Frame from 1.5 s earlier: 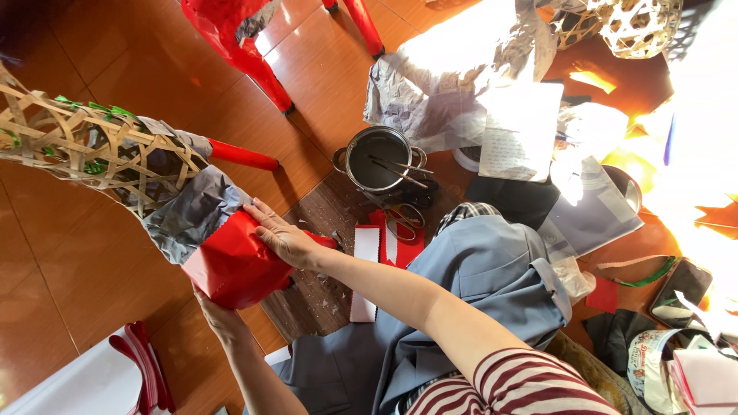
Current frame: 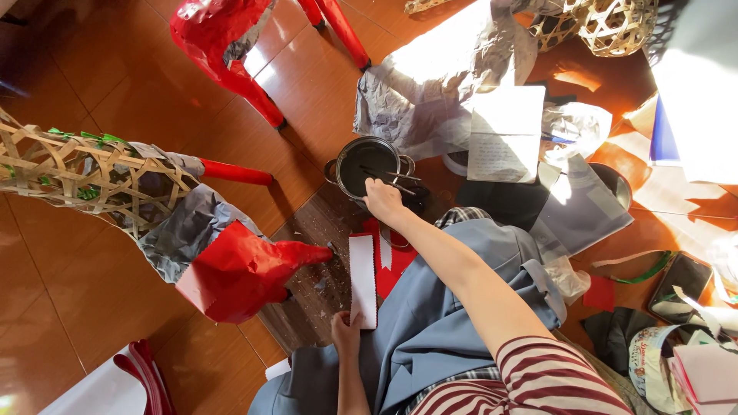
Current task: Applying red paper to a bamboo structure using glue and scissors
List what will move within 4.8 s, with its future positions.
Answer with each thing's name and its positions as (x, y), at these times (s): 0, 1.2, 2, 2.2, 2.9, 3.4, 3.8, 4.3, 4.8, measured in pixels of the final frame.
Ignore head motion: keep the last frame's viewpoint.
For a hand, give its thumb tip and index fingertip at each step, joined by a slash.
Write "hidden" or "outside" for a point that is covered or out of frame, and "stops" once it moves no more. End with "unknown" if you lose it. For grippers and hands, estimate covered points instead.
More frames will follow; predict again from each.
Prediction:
thin glue stick: (390, 182) (382, 185) (355, 214) (358, 213) (331, 294) (354, 311) (387, 320) (306, 291) (318, 279)
red paper strip with white back: (362, 280) (313, 306) (300, 317) (295, 326) (300, 332) (310, 317) (295, 321) (296, 317) (284, 323)
left hand: (359, 310)/(350, 312) (340, 322)/(334, 313) (341, 310)/(339, 306) (340, 308)/(342, 307) (356, 311)/(350, 309) (358, 305)/(360, 305) (348, 309)/(357, 310) (347, 304)/(353, 307) (345, 311)/(345, 310)
right hand: (363, 199)/(371, 190) (375, 199)/(379, 196) (380, 232)/(377, 227) (383, 227)/(376, 233) (362, 291)/(348, 290) (386, 305)/(373, 308) (416, 317)/(410, 313) (330, 292)/(319, 287) (342, 285)/(327, 280)

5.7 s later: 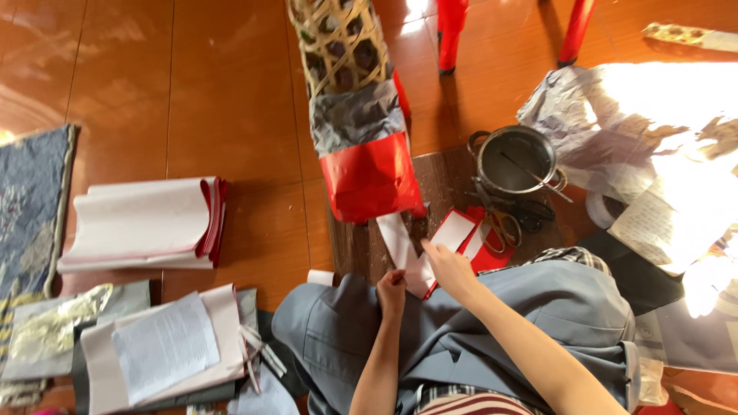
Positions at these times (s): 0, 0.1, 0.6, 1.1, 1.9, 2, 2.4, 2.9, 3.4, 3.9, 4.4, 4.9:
thin glue stick: (422, 244) (421, 251) (510, 174) (522, 192) stops
red paper strip with white back: (400, 246) (398, 245) (398, 249) (366, 204) (355, 146) (355, 146) (357, 151) (360, 156) (361, 152) (355, 153) (360, 149) (360, 149)
left hand: (406, 280)/(405, 269) (407, 277)/(403, 270) (398, 256)/(399, 250) (301, 220)/(299, 220) (295, 170)/(296, 145) (297, 170)/(298, 145) (295, 170)/(296, 150) (313, 175)/(310, 155) (321, 177)/(320, 153) (320, 180)/(317, 159) (298, 168)/(300, 152) (312, 170)/(314, 154)
right hand: (435, 257)/(424, 242) (452, 269)/(444, 258) (510, 210)/(495, 186) (426, 199)/(423, 196) (410, 130)/(411, 157) (409, 132)/(410, 158) (406, 140)/(403, 166) (403, 149)/(406, 167) (400, 148)/(409, 128) (392, 160)/(386, 134) (384, 156)/(392, 120) (367, 172)/(384, 131)

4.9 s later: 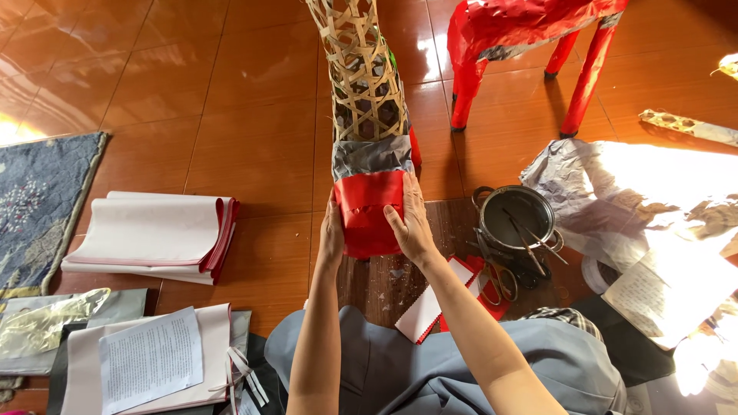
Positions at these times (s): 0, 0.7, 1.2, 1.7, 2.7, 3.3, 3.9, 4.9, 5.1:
thin glue stick: (527, 247) (527, 247) (529, 245) (503, 241) (435, 292) (422, 310) (430, 334) (408, 272) (401, 268)
red paper strip with white back: (423, 310) (423, 310) (423, 310) (460, 292) (400, 291) (391, 289) (382, 279) (394, 282) (393, 280)
left hand: (334, 201)/(336, 187) (335, 204)/(343, 193) (431, 322)/(410, 306) (423, 305)/(423, 301) (409, 308)/(404, 303) (408, 307)/(408, 311) (400, 299)/(403, 304) (402, 301)/(398, 304) (403, 308)/(393, 301)
right hand: (384, 209)/(404, 174) (412, 200)/(415, 177) (513, 252)/(516, 243) (500, 269)/(502, 258) (453, 306)/(444, 297) (449, 323)/(438, 318) (463, 355)/(459, 353) (422, 286)/(414, 273) (418, 291)/(412, 288)

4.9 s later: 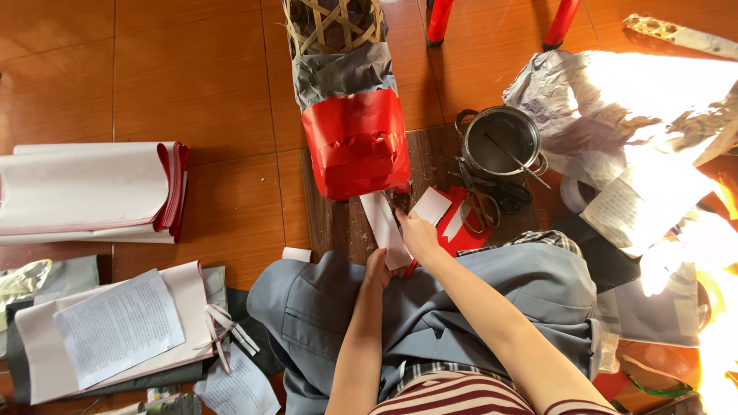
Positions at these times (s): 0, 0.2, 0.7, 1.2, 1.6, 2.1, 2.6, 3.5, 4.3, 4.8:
thin glue stick: (394, 214) (387, 211) (379, 213) (482, 191) (515, 171) stops
red paper strip with white back: (383, 227) (382, 227) (377, 223) (382, 225) (402, 231) (381, 147) (358, 93) (359, 97) (364, 94) (371, 84)
left hand: (385, 243)/(381, 246) (388, 250)/(377, 244) (379, 261)/(387, 247) (387, 250)/(385, 244) (404, 238)/(408, 232) (295, 163)/(303, 166) (297, 114)/(293, 93) (310, 122)/(317, 105) (315, 118)/(317, 98) (308, 110)/(339, 120)
right hand: (408, 226)/(398, 213) (404, 232)/(397, 229) (391, 234)/(378, 219) (501, 226)/(498, 226) (469, 212)/(460, 175) (457, 120)/(449, 115) (404, 86)/(405, 104) (400, 91)/(402, 96) (405, 96)/(398, 67) (402, 84)/(382, 76)

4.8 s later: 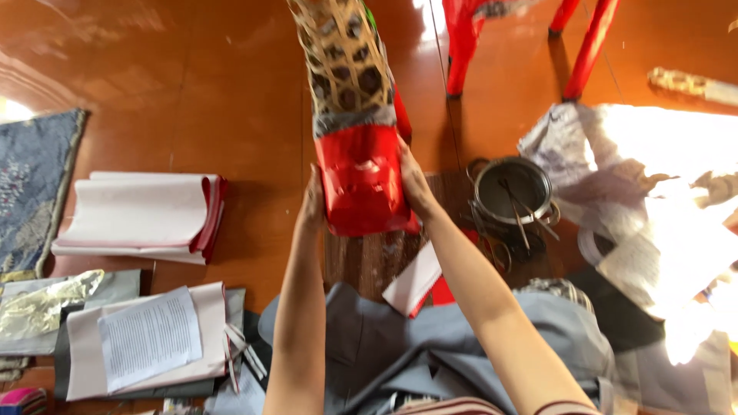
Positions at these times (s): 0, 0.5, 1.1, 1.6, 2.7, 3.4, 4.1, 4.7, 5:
thin glue stick: (519, 220) (519, 220) (510, 196) (462, 190) (460, 215) (463, 218) (506, 209) (496, 213) (503, 213)
red paper strip with white back: (414, 280) (414, 280) (414, 280) (414, 280) (414, 280) (414, 280) (414, 280) (431, 266) (399, 257)
left hand: (316, 159)/(345, 169) (377, 257)/(380, 259) (402, 267)/(404, 261) (401, 157)/(401, 132) (390, 154)/(387, 137) (384, 147)/(381, 140) (401, 287)/(380, 273) (416, 287)/(411, 276) (389, 280)/(389, 278)
right hand: (400, 140)/(386, 131) (418, 246)/(414, 247) (513, 222)/(513, 210) (469, 219)/(463, 211) (470, 247)/(463, 239) (470, 248)/(466, 241) (500, 239)/(499, 228) (492, 233)/(489, 221) (502, 237)/(494, 228)

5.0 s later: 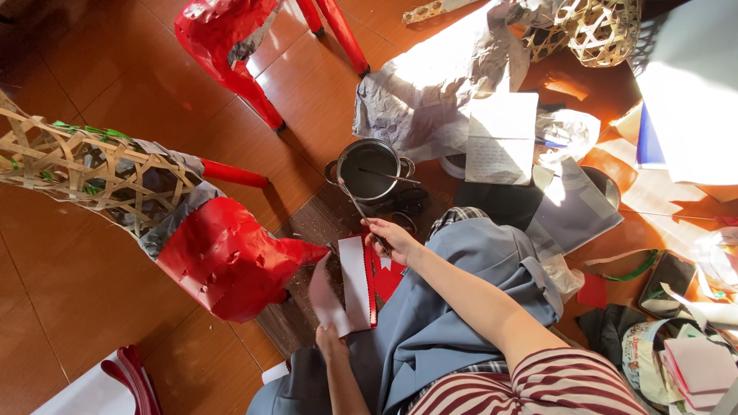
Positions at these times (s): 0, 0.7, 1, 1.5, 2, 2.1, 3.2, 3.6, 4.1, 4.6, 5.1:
thin glue stick: (357, 206) (339, 297) (336, 294) (308, 288) (353, 307) (358, 313) (301, 290) (299, 288) (320, 278) (369, 186) (344, 215)
red paper strip with white back: (325, 295) (322, 295) (327, 295) (329, 301) (328, 300) (326, 301) (314, 302) (313, 302) (312, 302) (299, 304) (252, 329)
left hand: (331, 321)/(331, 318) (325, 311)/(328, 308) (337, 309)/(337, 307) (344, 308)/(340, 304) (340, 308)/(344, 307) (339, 312)/(345, 310) (329, 310)/(329, 313) (328, 319)/(323, 309) (334, 329)/(334, 314) (327, 316)/(323, 315) (230, 347)/(225, 344)
right hand: (370, 225)/(361, 223) (369, 299)/(370, 301) (362, 296)/(356, 295) (332, 290)/(321, 288) (379, 303)/(372, 304) (385, 309)/(378, 311) (321, 292)/(307, 290) (328, 292)/(313, 284) (334, 282)/(327, 277) (392, 206)/(386, 191) (308, 289)/(304, 289)

